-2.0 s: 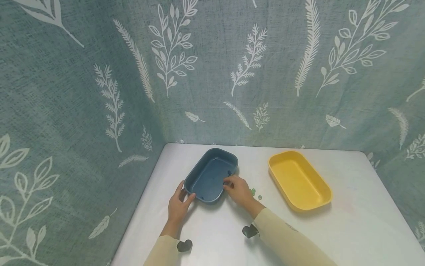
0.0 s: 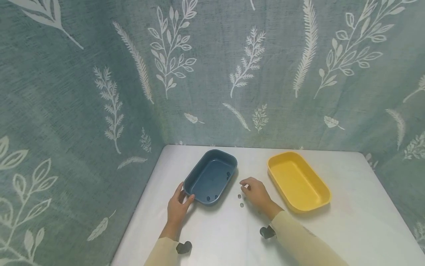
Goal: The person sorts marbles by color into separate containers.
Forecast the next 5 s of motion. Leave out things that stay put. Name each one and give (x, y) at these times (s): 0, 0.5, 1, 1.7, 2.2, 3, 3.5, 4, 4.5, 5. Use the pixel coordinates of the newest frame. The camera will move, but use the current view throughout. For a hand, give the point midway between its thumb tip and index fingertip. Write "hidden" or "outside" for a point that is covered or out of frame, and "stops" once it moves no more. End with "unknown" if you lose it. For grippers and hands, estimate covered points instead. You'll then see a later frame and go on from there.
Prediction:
dark glass marble: (245, 199) (245, 199) (245, 199) (245, 198) (246, 198) (247, 192) (245, 184) (240, 179) (235, 176) (230, 174)
right hand: (235, 185) (242, 188) (239, 196) (239, 198) (239, 197) (240, 190) (237, 182) (233, 178) (229, 176) (226, 175)

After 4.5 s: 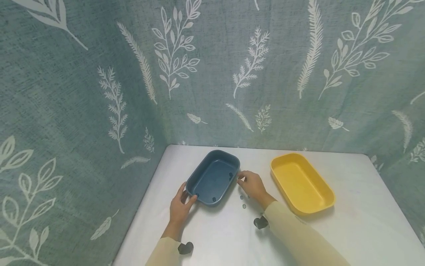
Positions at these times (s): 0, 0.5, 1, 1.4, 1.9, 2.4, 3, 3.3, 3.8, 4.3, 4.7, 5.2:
dark glass marble: (238, 177) (234, 176) (232, 174) (231, 174) (216, 168) stops
right hand: (232, 177) (229, 176) (227, 173) (227, 173) (230, 175) (240, 178) (238, 188) (236, 193) (235, 195) (235, 196) (235, 195) (237, 191)

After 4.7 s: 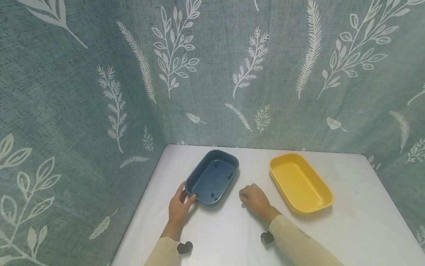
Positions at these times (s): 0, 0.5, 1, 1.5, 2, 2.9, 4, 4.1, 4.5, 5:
dark glass marble: (240, 195) (242, 191) (241, 186) (239, 179) (235, 173) (232, 172) (218, 174) (218, 174) hidden hidden
right hand: (234, 195) (236, 191) (235, 185) (233, 178) (230, 173) (226, 172) (242, 176) (248, 177) (274, 183) (307, 193)

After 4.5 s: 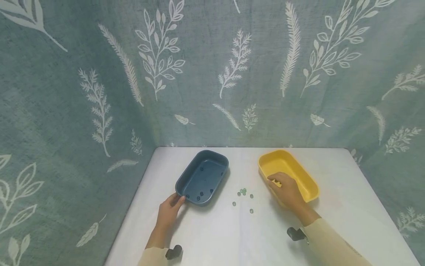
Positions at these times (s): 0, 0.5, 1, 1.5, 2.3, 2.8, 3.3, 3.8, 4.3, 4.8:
green glass marble: (234, 203) (234, 203) (234, 203) (234, 203) (234, 203) (234, 202) (239, 200) (249, 199) (257, 194) (266, 192)
left hand: (176, 193) (185, 207) (208, 212) (221, 206) (229, 200) (232, 200) (236, 200) (244, 198) (252, 193) (261, 192)
right hand: (262, 180) (293, 188) (308, 193) stops

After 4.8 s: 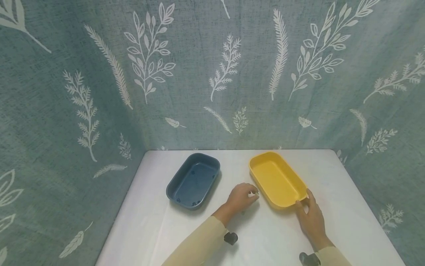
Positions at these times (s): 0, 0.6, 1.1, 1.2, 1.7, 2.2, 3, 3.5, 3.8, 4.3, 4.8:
green glass marble: (257, 194) (266, 190) (268, 189) (268, 188) (296, 191) stops
left hand: (252, 193) (261, 191) (261, 189) (262, 189) (261, 189) (253, 194) (242, 208) (239, 211) (239, 212) (239, 210) (242, 209)

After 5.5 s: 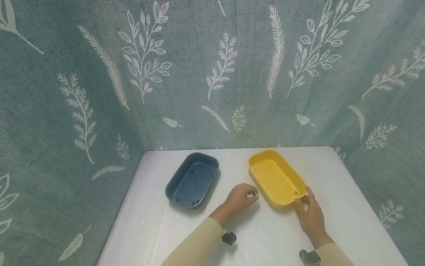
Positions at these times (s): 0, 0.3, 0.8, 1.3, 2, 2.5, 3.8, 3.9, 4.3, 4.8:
green glass marble: (257, 194) (260, 191) (265, 190) (269, 192) (272, 193) (271, 179) stops
left hand: (252, 195) (256, 192) (261, 191) (265, 193) (268, 195) (267, 198) (236, 193) (235, 193) (229, 193) (226, 193)

